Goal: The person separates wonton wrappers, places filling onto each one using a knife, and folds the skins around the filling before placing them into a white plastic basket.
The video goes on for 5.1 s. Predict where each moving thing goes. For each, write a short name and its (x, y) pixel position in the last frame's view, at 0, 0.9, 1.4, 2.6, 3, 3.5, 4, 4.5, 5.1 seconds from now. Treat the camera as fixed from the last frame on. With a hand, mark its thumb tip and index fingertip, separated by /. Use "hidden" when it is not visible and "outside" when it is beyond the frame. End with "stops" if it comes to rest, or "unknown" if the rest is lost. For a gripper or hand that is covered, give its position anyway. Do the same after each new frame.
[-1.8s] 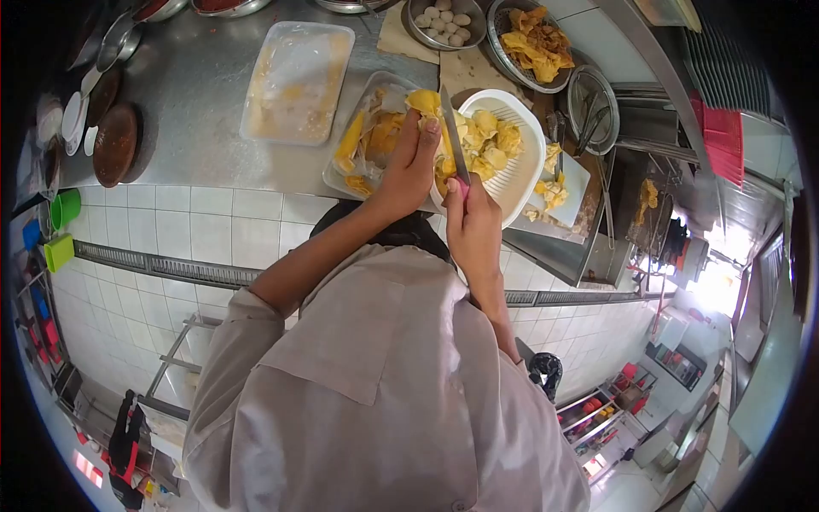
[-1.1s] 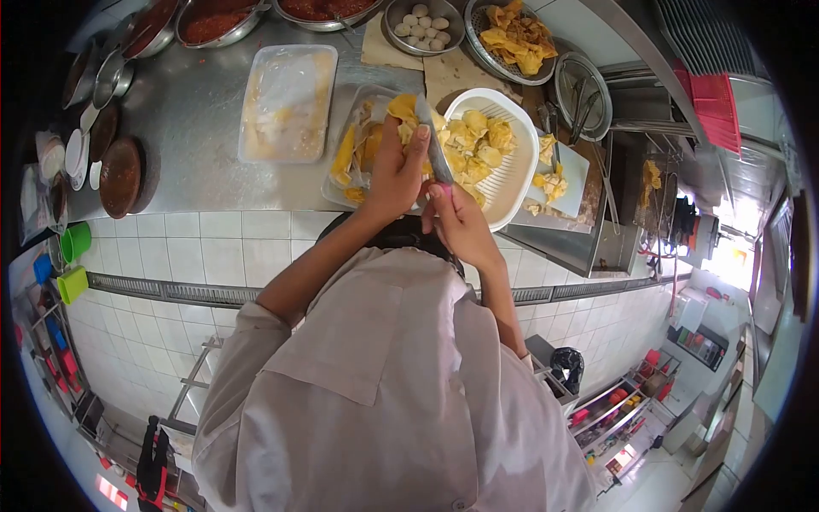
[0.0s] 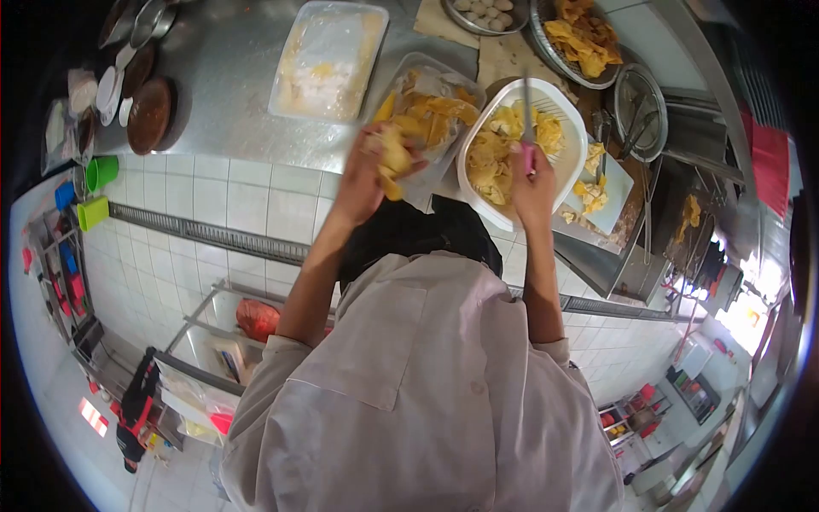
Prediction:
pink-handled knife: (527, 128) (522, 149) stops
yellow filled wonton: (390, 154) (352, 158) (319, 160) (333, 170) (345, 162) (340, 150) (345, 149) (349, 148) (355, 148)
left hand: (375, 139)/(392, 131) (329, 148)/(349, 128) (295, 145)/(313, 127) (311, 153)/(327, 140) (326, 143)/(341, 132) (319, 129)/(336, 117) (327, 126)/(342, 116) (331, 126)/(344, 120) (339, 126)/(355, 119)
right hand: (507, 152)/(514, 154) (397, 148)/(393, 137) (451, 158)/(451, 149) (422, 158)/(415, 123) (428, 154)/(422, 122) (426, 163)/(426, 147) (425, 152)/(425, 146) (446, 92)/(438, 77) (416, 133)/(428, 109)

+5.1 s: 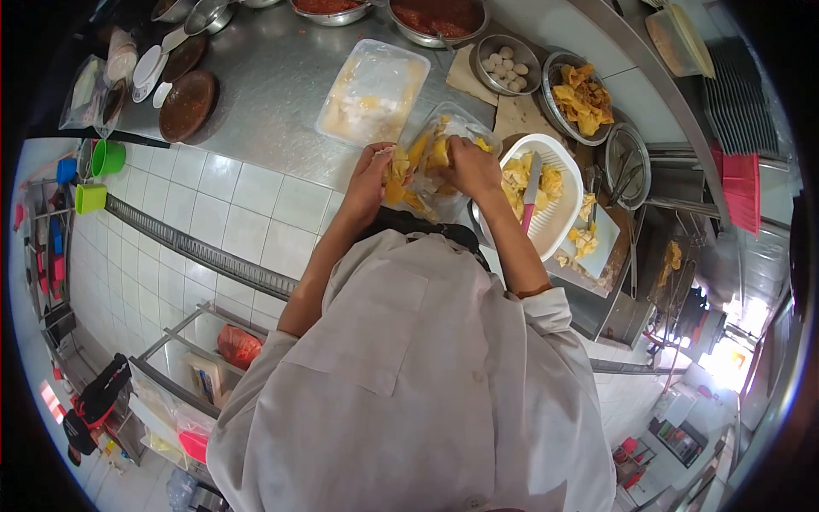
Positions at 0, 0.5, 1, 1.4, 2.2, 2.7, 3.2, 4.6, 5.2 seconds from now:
pink-handled knife: (531, 192) (531, 192) (531, 192) (531, 192) (531, 192) (533, 191) (535, 190) (559, 201) (505, 193)
yellow filled wonton: (395, 173) (395, 179) (393, 182) (395, 188) (472, 168) (505, 209) (466, 175) (477, 177) (481, 178)
yellow wonton wrapper strip: hidden (442, 150) (458, 146) (464, 151) (557, 217) (527, 206) (482, 181) (498, 182) (494, 182)
left hand: (386, 150)/(398, 148) (387, 156)/(396, 152) (383, 159)/(391, 156) (386, 166)/(396, 162) (476, 189)/(470, 149) (505, 234)/(521, 199) (470, 196)/(473, 164) (490, 193)/(488, 161) (491, 195)/(489, 171)
right hand: (443, 171)/(455, 152) (435, 165)/(452, 146) (461, 149)/(466, 132) (476, 152)/(473, 140) (547, 227)/(574, 189) (535, 193)/(550, 175) (539, 196)/(550, 187) (509, 207)/(524, 219) (508, 227)/(509, 228)

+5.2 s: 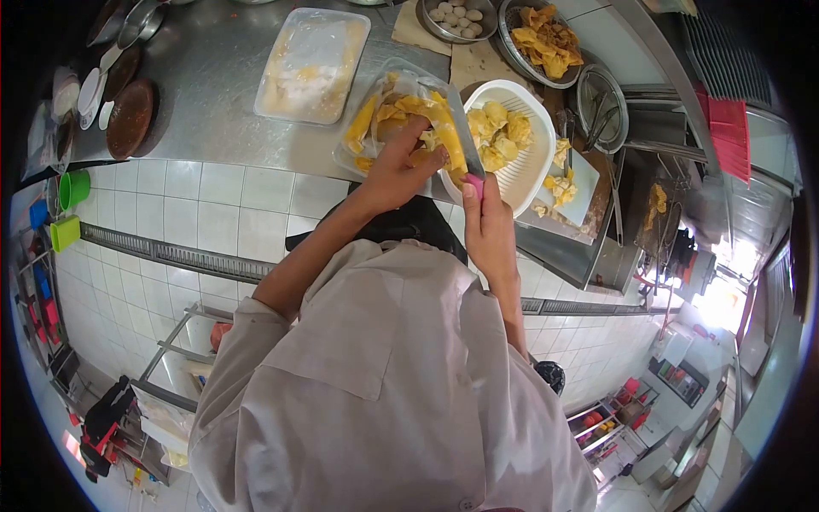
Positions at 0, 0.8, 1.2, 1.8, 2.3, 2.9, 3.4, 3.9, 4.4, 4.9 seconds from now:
pink-handled knife: (467, 147) (449, 136) (448, 130) (448, 151) (515, 163) (590, 206) (592, 209) (623, 206) (618, 198) (616, 196)
yellow filled wonton: (434, 136) (431, 133) (431, 128) (456, 133) (537, 142) (632, 214) (631, 221) (634, 244) (634, 261) (631, 258)
yellow wonton wrapper strip: (449, 138) (447, 134) (435, 111) (468, 119) (534, 127) (631, 211) (632, 218) (631, 237) hidden hidden
left hand: (448, 152)/(443, 127) (441, 142)/(431, 120) (439, 137)/(424, 113) (470, 150)/(452, 116) (530, 136)/(529, 122) (627, 219)/(623, 193) (628, 227)/(625, 204) (621, 253)/(635, 218) (625, 262)/(644, 216) (618, 258)/(646, 211)
right hand: (470, 186)/(473, 186) (449, 180)/(456, 172) (440, 178)/(443, 166) (460, 179)/(468, 172) (551, 223)/(549, 224) (620, 237)/(622, 236) (623, 246)/(625, 241) (642, 243)/(638, 235) (640, 251)/(639, 237) (637, 250)/(636, 237)

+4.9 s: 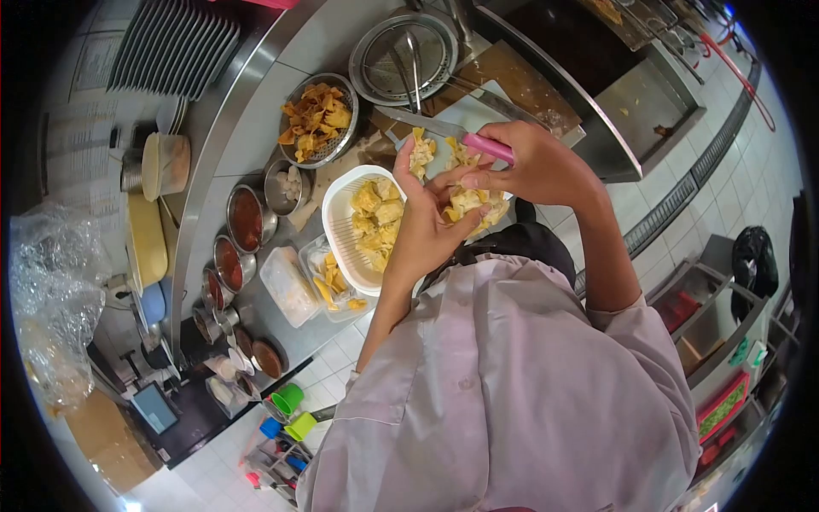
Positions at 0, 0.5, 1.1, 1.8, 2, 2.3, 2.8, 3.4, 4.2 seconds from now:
pink-handled knife: (448, 132) (442, 128) (478, 109) (481, 112) (495, 100) (479, 188) (531, 183) (545, 166) (481, 194)
yellow filled wonton: (473, 205) (473, 201) (476, 168) (489, 165) (451, 164) (396, 194) (475, 151) (491, 137) (491, 137)
left hand: (483, 210)/(419, 140) (490, 209)/(438, 139) (491, 183)/(441, 135) (504, 179)/(478, 133) (457, 167)/(427, 148) (382, 195)/(373, 194) (480, 146)/(464, 134) (471, 142)/(459, 134) (394, 237)/(367, 228)
right hand: (471, 184)/(481, 150) (458, 176)/(464, 144) (496, 168)/(492, 136) (503, 155)/(506, 133) (508, 145)/(511, 137) (502, 196)/(506, 186) (543, 197)/(544, 190) (567, 183)/(566, 177) (503, 212)/(503, 204)

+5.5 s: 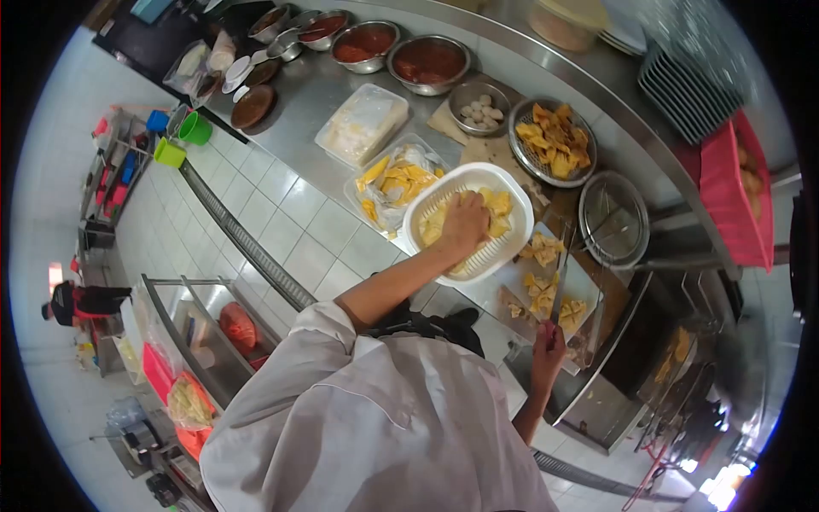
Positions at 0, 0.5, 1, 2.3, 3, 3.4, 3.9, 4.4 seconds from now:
pink-handled knife: (558, 297) hidden hidden (137, 52) (131, 46) (189, 73) (200, 146) (220, 230)
yellow filled wonton: hidden hidden (330, 154) (154, 111) (146, 113) (172, 90) (189, 115) (213, 203)
left hand: (487, 234)/(482, 218) (483, 227)/(471, 218) (319, 161)/(327, 136) (152, 112)/(154, 110) (144, 112)/(147, 110) (169, 93)/(175, 86) (182, 123)/(203, 96) (205, 203)/(238, 194)
right hand: (543, 327)/(541, 325) (508, 295)/(510, 294) (372, 176)/(408, 168) (144, 39)/(144, 37) (135, 34)/(135, 32) (184, 81)/(190, 80) (191, 146)/(200, 150) (209, 210)/(220, 210)

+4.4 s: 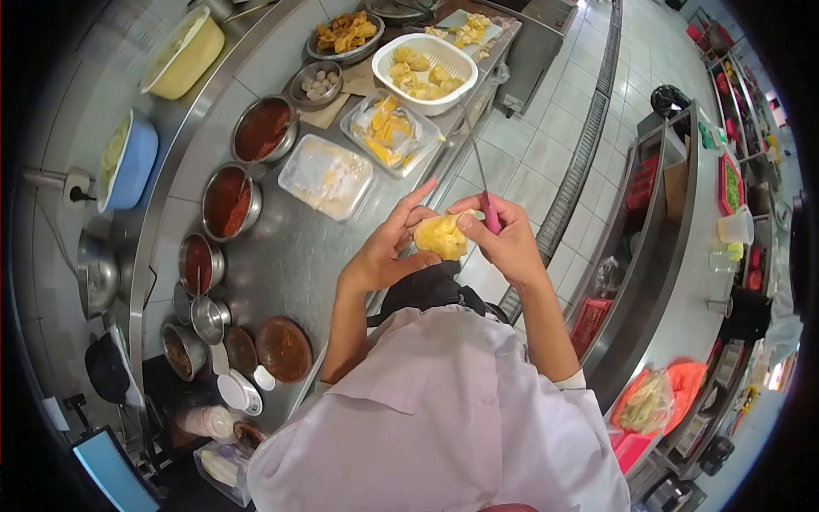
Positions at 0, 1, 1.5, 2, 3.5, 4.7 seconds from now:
pink-handled knife: (484, 182) (431, 26) (441, 22) (449, 18) (447, 13) (423, 20)
yellow filled wonton: (442, 236) (415, 41) (426, 30) (446, 5) (449, 17) (410, 24)
left hand: (440, 263)/(430, 184) (385, 37)/(402, 31) (400, 31)/(415, 24) outside/(436, 2) (439, 5)/(441, 16) (393, 28)/(392, 20)
right hand: (457, 219)/(453, 214) (459, 29)/(450, 24) (470, 25)/(461, 21) (477, 26)/(475, 22) (475, 20)/(459, 13) (451, 28)/(445, 24)

